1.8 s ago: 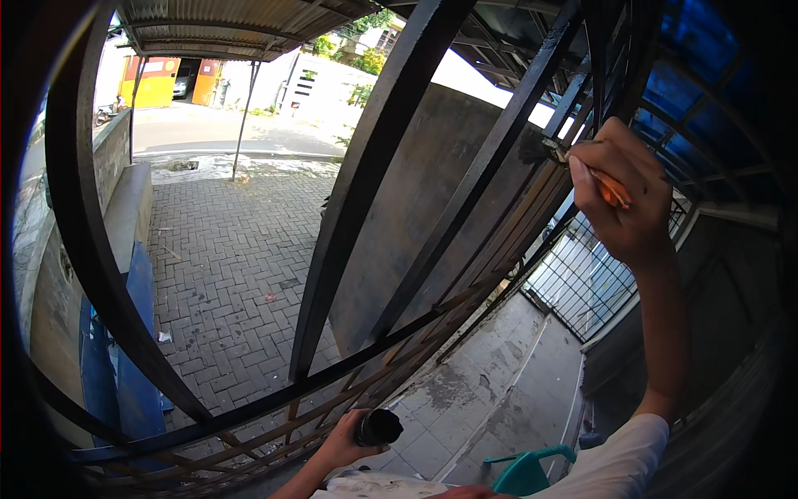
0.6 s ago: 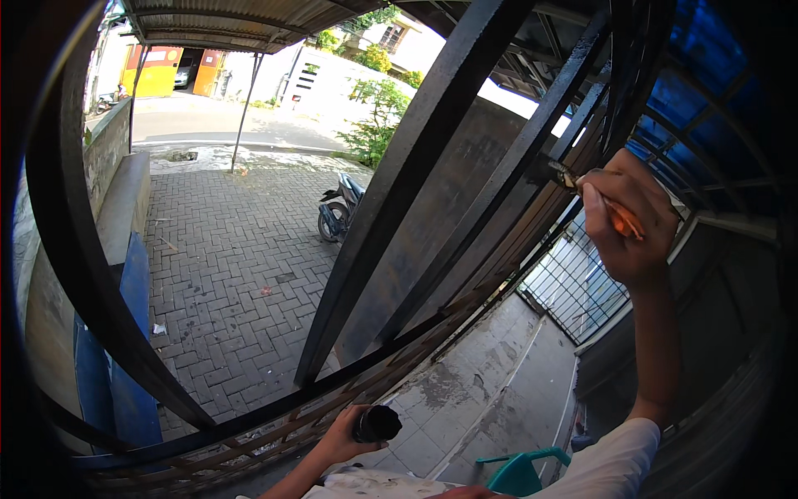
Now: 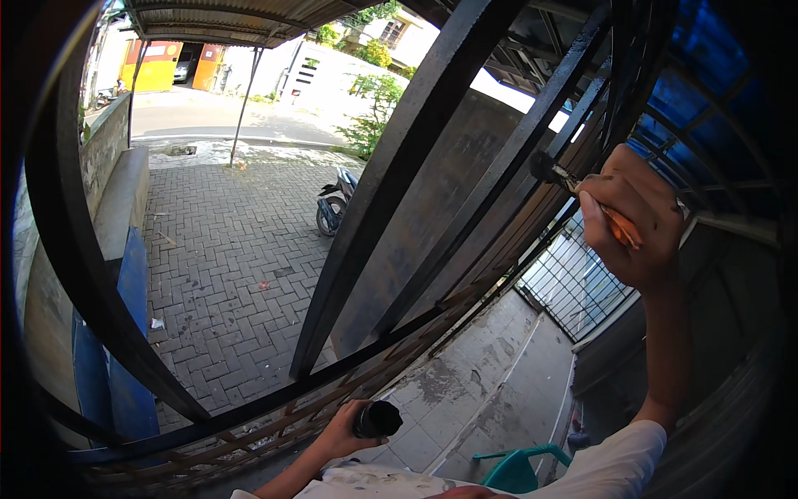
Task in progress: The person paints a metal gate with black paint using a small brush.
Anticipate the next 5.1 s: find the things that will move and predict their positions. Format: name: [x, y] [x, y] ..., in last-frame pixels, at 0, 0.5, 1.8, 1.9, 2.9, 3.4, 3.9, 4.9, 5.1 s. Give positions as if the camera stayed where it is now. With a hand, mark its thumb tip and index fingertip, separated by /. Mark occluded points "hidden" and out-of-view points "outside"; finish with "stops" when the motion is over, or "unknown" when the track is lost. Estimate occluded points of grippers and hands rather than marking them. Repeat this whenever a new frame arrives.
small paintbrush with orange handle: [586, 200] [595, 192] [501, 276] [489, 302] [537, 267] [521, 289] [478, 298] [468, 317] [511, 284]
right hand: [607, 195]/[610, 197] [587, 193]/[592, 194] [506, 291]/[520, 292] [481, 320]/[496, 319] [522, 290]/[544, 284] [504, 314]/[524, 314] [465, 306]/[472, 303] [466, 322]/[476, 322] [503, 288]/[517, 295]

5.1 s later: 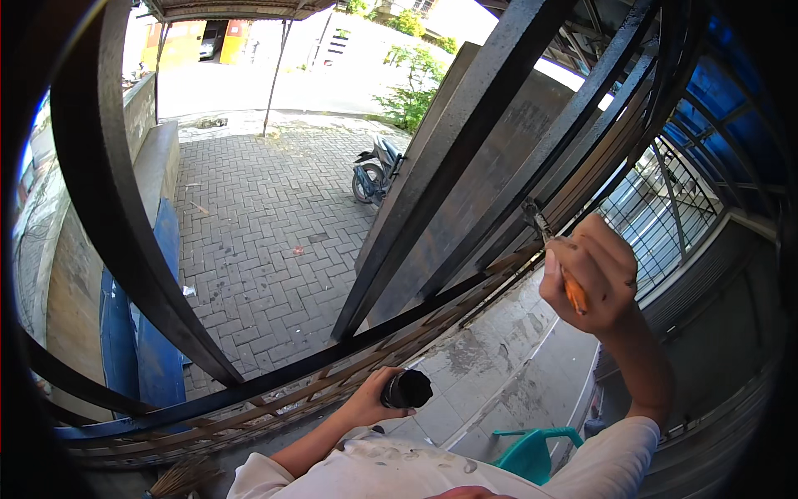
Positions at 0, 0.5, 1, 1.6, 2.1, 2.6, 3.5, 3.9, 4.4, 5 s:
small paintbrush with orange handle: [554, 251] [501, 290] [492, 299] [546, 243] [498, 278] [491, 292] [509, 306] [511, 301] [612, 191] [654, 118]
small cup of black paint: [408, 390] [415, 387] [416, 387] [417, 386] [417, 382] [419, 386] [413, 393] [405, 392] [415, 378] [425, 367]
left hand: [413, 414]/[405, 373] [420, 411]/[414, 371] [420, 411]/[415, 370] [419, 411]/[415, 370] [420, 410]/[420, 370] [423, 411]/[420, 374] [419, 415]/[416, 377] [412, 416]/[406, 377] [427, 400]/[413, 365] [443, 385]/[416, 353]
right hand: [544, 255]/[559, 263] [495, 314]/[503, 315] [491, 316]/[499, 314] [529, 272]/[548, 268] [485, 304]/[497, 299] [484, 307]/[497, 302] [504, 333]/[521, 328] [508, 322]/[516, 315] [608, 201]/[619, 198] [651, 121]/[662, 115]

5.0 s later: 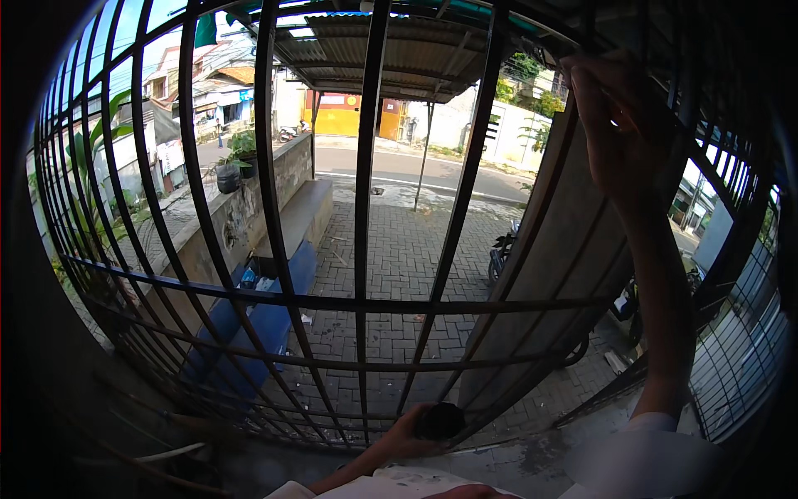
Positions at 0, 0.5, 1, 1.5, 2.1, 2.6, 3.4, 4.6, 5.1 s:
small paintbrush with orange handle: [567, 75] [550, 306] [463, 405] [442, 428] [510, 408] [500, 392] [505, 84] [494, 63] [584, 47]
small cup of black paint: [439, 423] [424, 411] [419, 404] [430, 418] [430, 416] [430, 415] [385, 416] [385, 411] [391, 410]
left hand: [447, 446]/[439, 408] [432, 442]/[429, 391] [425, 432]/[416, 371] [442, 440]/[426, 387] unknown
right hand: [576, 83]/[567, 63] [590, 287]/[578, 282] [469, 422]/[468, 404] [446, 445]/[444, 431] [519, 417]/[516, 405] [525, 379]/[520, 379] [523, 112]/[489, 79] [495, 115]/[482, 99] [611, 27]/[610, 32]

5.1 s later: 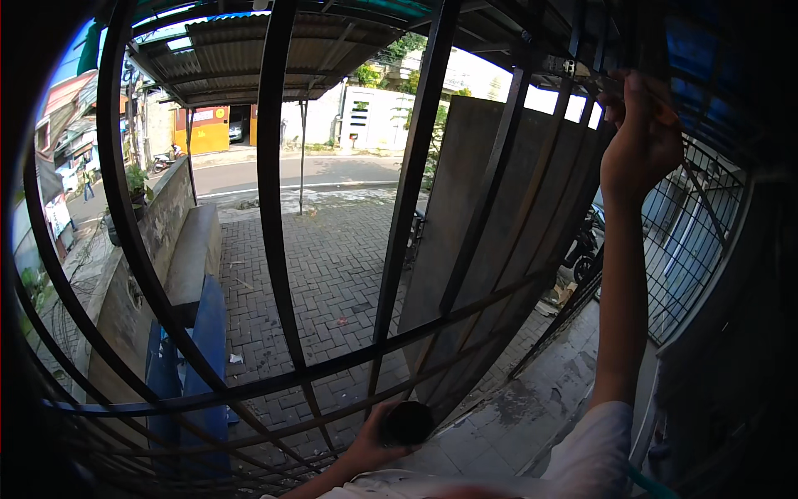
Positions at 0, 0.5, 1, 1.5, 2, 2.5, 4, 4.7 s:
small paintbrush with orange handle: [594, 82] [596, 88] [576, 86] [560, 125] [545, 150] [515, 229] [522, 239] [516, 252]
small cup of black paint: [407, 424] [423, 411] [436, 406] [437, 402] [433, 405] [432, 407] [426, 414] [433, 419]
left hand: [418, 449]/[402, 406] [444, 431]/[417, 394] [460, 418]/[427, 391] [459, 418]/[426, 389] [453, 424]/[420, 392] [451, 426]/[418, 393] [446, 436]/[419, 399] [452, 438]/[422, 401]
right hand: [628, 79]/[615, 74] [627, 95]/[612, 83] [601, 87]/[591, 70] [571, 122]/[555, 111] [561, 155]/[553, 147] [515, 243]/[523, 239] [549, 226]/[542, 218] [526, 256]/[529, 249]

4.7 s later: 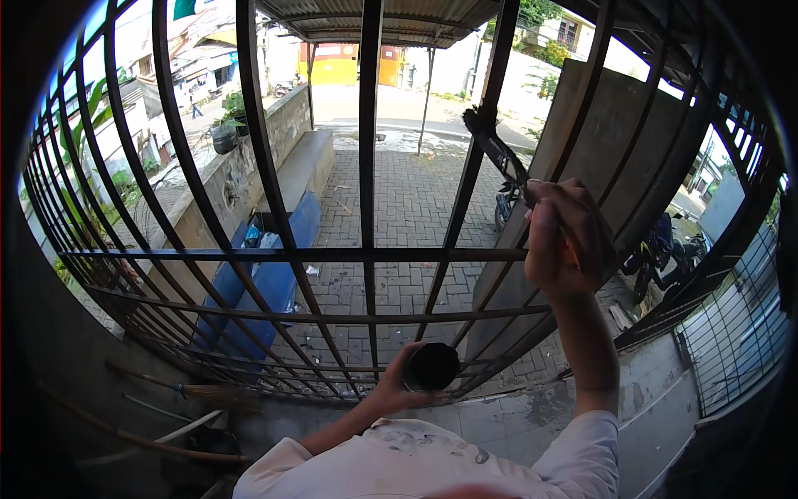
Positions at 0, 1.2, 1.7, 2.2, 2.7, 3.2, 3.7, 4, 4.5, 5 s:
small paintbrush with orange handle: [524, 183] [511, 247] [499, 252] [511, 264] [509, 251] [518, 258] [518, 254] [523, 255] [503, 252] [516, 234]
small cup of black paint: [431, 368] [432, 356] [441, 356] [441, 351] [447, 351] [447, 349] [448, 349] [450, 350] [454, 350] [460, 359]
left hand: [440, 397]/[430, 345] [444, 389]/[432, 336] [449, 386]/[440, 332] [450, 383]/[440, 327] [456, 383]/[447, 328] stops
right hand: [541, 195]/[539, 182] [519, 261]/[527, 243] [515, 267]/[513, 250] [522, 270]/[519, 255] [533, 261]/[531, 251] [534, 270]/[530, 256] [538, 265]/[529, 253] [539, 263]/[533, 253] [526, 253]/[523, 250] [529, 219]/[526, 223]

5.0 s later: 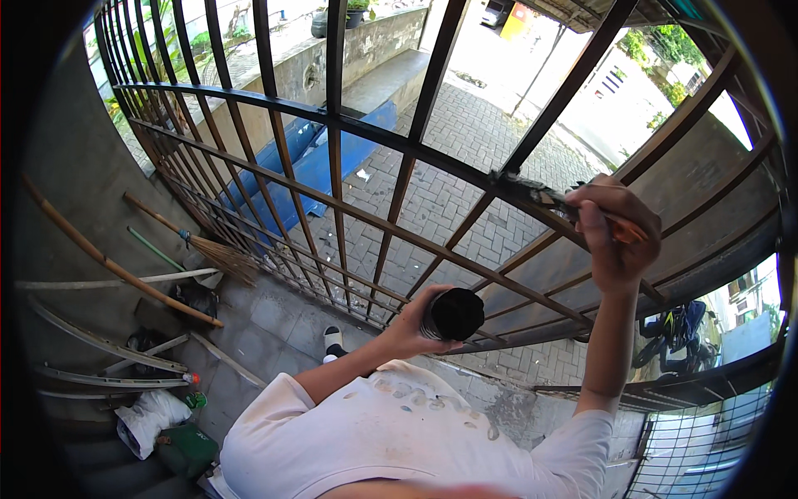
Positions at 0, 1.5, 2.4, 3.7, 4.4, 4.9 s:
small paintbrush with orange handle: [567, 206] [532, 207] [483, 143] [495, 317] [481, 339] [466, 346]
small cup of black paint: [453, 314] [386, 308] [410, 311] [401, 298] [446, 319] [453, 327]
left hand: [459, 348]/[457, 292] [367, 336]/[402, 291] [394, 342]/[423, 294] [391, 331]/[414, 279] [459, 347]/[445, 287] [469, 350]/[451, 291]
right hand: [588, 198]/[583, 200] [539, 210]/[540, 201] [480, 131]/[501, 140] [523, 324]/[524, 319] [475, 363]/[481, 337] [465, 361]/[470, 343]

